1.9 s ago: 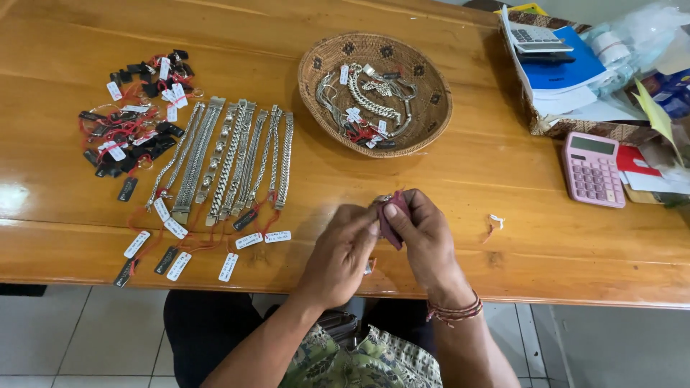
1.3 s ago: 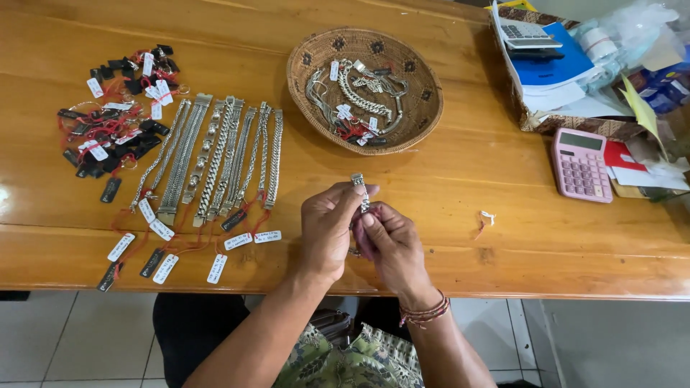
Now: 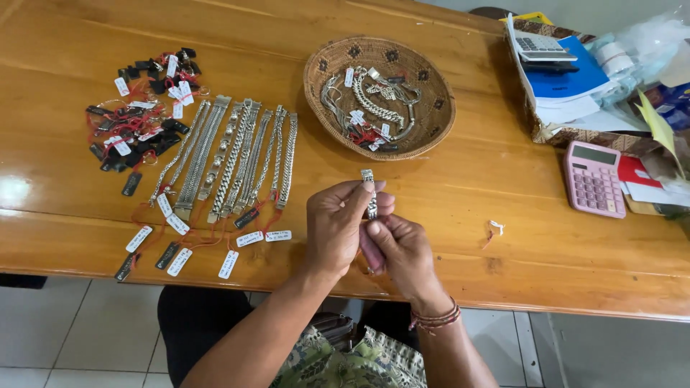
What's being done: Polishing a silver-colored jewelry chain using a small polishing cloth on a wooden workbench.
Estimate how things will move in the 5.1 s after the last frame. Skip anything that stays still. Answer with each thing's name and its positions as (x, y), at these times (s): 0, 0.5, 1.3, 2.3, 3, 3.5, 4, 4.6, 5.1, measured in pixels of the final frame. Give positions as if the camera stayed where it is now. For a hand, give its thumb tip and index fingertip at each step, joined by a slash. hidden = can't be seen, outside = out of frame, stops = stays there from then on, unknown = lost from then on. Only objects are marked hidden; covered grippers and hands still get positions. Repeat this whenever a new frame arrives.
small maroon polishing cloth: (372, 249) (379, 255) (376, 263) (370, 269) (382, 264) (395, 232) (416, 213) (410, 214) (378, 213)
flat patterned silver link bracelet: (372, 212) (373, 215) (364, 199) (358, 199) (366, 205) (379, 192) (405, 178) (407, 178) (365, 162)
left hand: (369, 184)/(379, 182) (365, 177)/(376, 174) (350, 157)/(363, 158) (345, 157)/(360, 158) (353, 170)/(367, 172) (368, 161)/(380, 163) (396, 150)/(408, 157) (401, 153)/(409, 152) (348, 125)/(357, 126)
right hand: (368, 221)/(364, 244) (376, 232)/(361, 234) (377, 239)/(360, 236) (374, 243)/(361, 251) (407, 236)/(369, 252) (393, 230)/(382, 239) (416, 211)/(397, 222) (399, 206)/(391, 212) (374, 213)/(363, 220)

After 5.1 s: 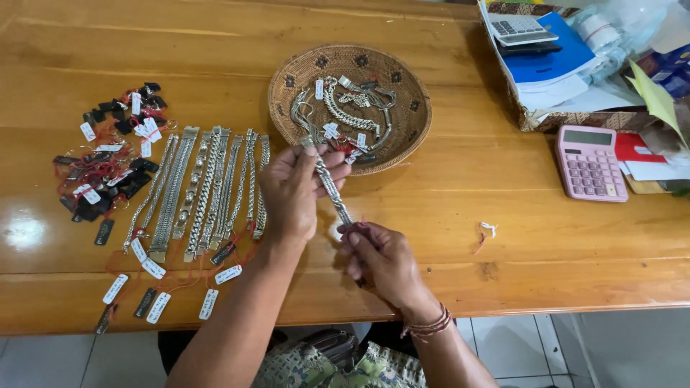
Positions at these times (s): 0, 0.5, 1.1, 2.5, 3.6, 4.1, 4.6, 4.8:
small maroon polishing cloth: (356, 233) (309, 221) (277, 245) (372, 175) (397, 169) (413, 174) (414, 164) (418, 161)
flat patterned silver link bracelet: (329, 186) (284, 180) (278, 189) hidden (289, 159) stops
thin silver curb chain bracelet: (354, 98) (354, 98) (354, 98) (367, 96) (369, 146) (374, 182) (371, 174) (375, 173)
left hand: (311, 147)/(322, 146) (267, 141)/(267, 145) (285, 140)/(274, 139) (350, 100)/(355, 97) (356, 146)/(356, 140) (350, 191)/(345, 192) (333, 184)/(332, 186) (340, 181)/(336, 181)
right hand: (351, 234)/(341, 242) (305, 229)/(296, 239) (284, 251)/(268, 253) (374, 183)/(371, 156) (401, 178)/(386, 179) (424, 180)/(418, 192) (412, 164)/(411, 173) (419, 161)/(418, 167)

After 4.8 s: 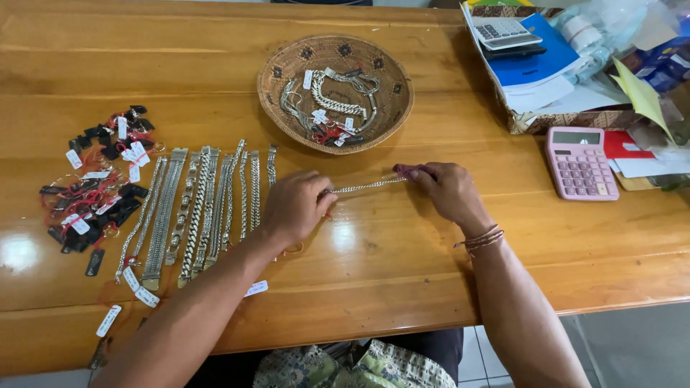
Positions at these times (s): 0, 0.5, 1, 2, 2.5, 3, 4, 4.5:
small maroon polishing cloth: (409, 171) (415, 155) (416, 156) (440, 144) (452, 130) (412, 151) (422, 150) (376, 187)
thin silver curb chain bracelet: (367, 186) (373, 183) (368, 175) (394, 175) (393, 179) (373, 185) (384, 186) (371, 194)
left hand: (331, 195)/(328, 195) (339, 200)/(334, 195) (325, 190)/(323, 191) (392, 183)/(392, 196) (357, 206)/(358, 208) (336, 205)/(332, 200) (340, 203)/(338, 200) (341, 208)/(337, 203)
right hand: (410, 171)/(409, 177) (416, 162)/(410, 169) (412, 154)/(408, 169) (444, 154)/(439, 159) (459, 142)/(447, 147) (421, 158)/(425, 166) (429, 158)/(423, 142) (369, 196)/(372, 189)

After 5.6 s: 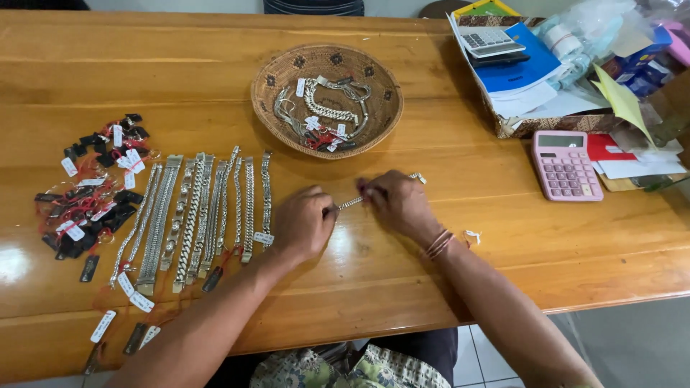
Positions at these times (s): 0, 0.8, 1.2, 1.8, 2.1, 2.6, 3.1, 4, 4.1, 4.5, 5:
small maroon polishing cloth: (364, 189) (402, 185) (377, 195) (407, 175) (386, 187) (419, 178) hidden hidden hidden hidden (356, 204)
thin silver curb chain bracelet: (359, 199) (372, 194) (368, 197) (371, 194) (369, 194) (373, 194) (369, 213) (379, 198) (376, 195) (379, 197) (374, 193)
left hand: (335, 214)/(330, 217) (331, 215)/(325, 220) (332, 216)/(326, 221) (334, 215)/(326, 221) (332, 218)/(322, 224) (330, 206)/(324, 205) (324, 202)/(317, 205) (330, 213)/(331, 208) stops
right hand: (366, 195)/(365, 192) (401, 188)/(400, 184) (375, 197)/(372, 194) (411, 182)/(410, 178) (385, 192)/(383, 186) (417, 180)/(421, 175) (419, 201)/(417, 195) (430, 182)/(426, 185) (427, 178)/(431, 183) (426, 187)/(436, 185) (363, 197)/(361, 188)

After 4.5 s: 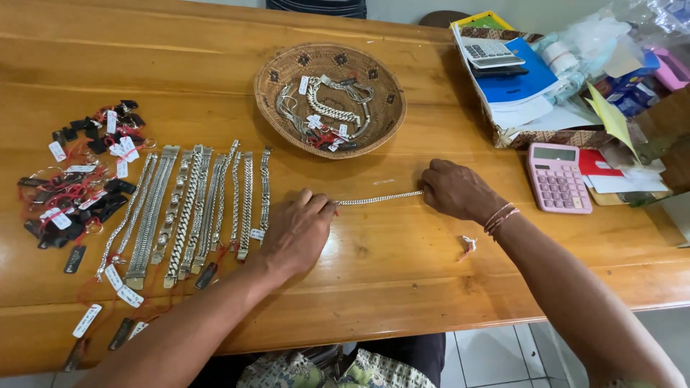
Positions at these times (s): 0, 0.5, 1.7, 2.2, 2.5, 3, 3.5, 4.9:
small maroon polishing cloth: hidden (355, 205) (411, 181) (436, 171) (421, 178) (412, 187) (388, 175) (403, 154)
thin silver curb chain bracelet: (378, 199) (375, 195) (370, 193) (380, 190) (387, 187) (405, 183) (376, 182) (387, 177)
left hand: (328, 216)/(335, 208) (330, 216)/(334, 212) (329, 215)/(329, 217) (338, 215)/(326, 219) (354, 206)/(345, 208) (407, 180)/(412, 183) (390, 166)/(393, 173) (389, 178)/(392, 186)
right hand: (424, 192)/(434, 190) (363, 198)/(362, 189) (410, 182)/(409, 181) (451, 163)/(450, 160) (419, 180)/(418, 177) (409, 177)/(414, 176) (398, 175)/(397, 152) (408, 151)/(401, 163)

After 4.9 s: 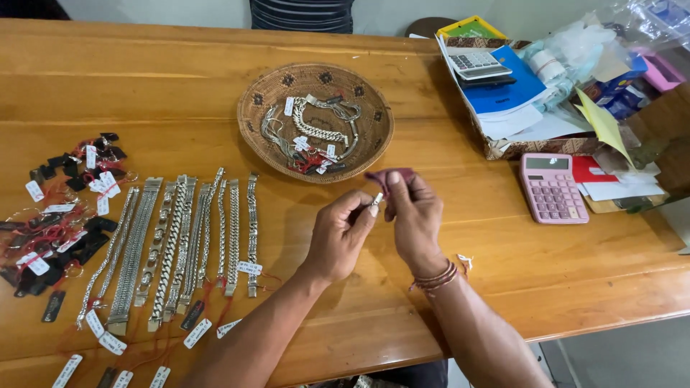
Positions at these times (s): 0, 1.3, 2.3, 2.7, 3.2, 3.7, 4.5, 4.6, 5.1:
small maroon polishing cloth: (390, 179) (407, 188) (380, 202) (376, 212) (377, 213) (384, 210) (382, 199) (381, 201) (406, 188)
thin silver curb chain bracelet: (373, 206) (356, 206) (370, 208) (366, 205) (363, 205) (372, 208) (369, 210) (366, 206) (361, 203)
left hand: (375, 207)/(379, 215) (358, 201)/(362, 205) (368, 206)/(368, 216) (370, 208)/(370, 221) (365, 204)/(371, 213) (372, 206)/(379, 218) (371, 203)/(383, 223) (368, 199)/(377, 223) (354, 200)/(376, 202)
right hand: (394, 175)/(389, 188) (404, 188)/(397, 197) (377, 185)/(371, 199) (372, 188)/(366, 204) (367, 197)/(365, 203) (385, 191)/(377, 200) (379, 189)/(374, 205) (374, 198)/(372, 203) (413, 181)/(394, 175)

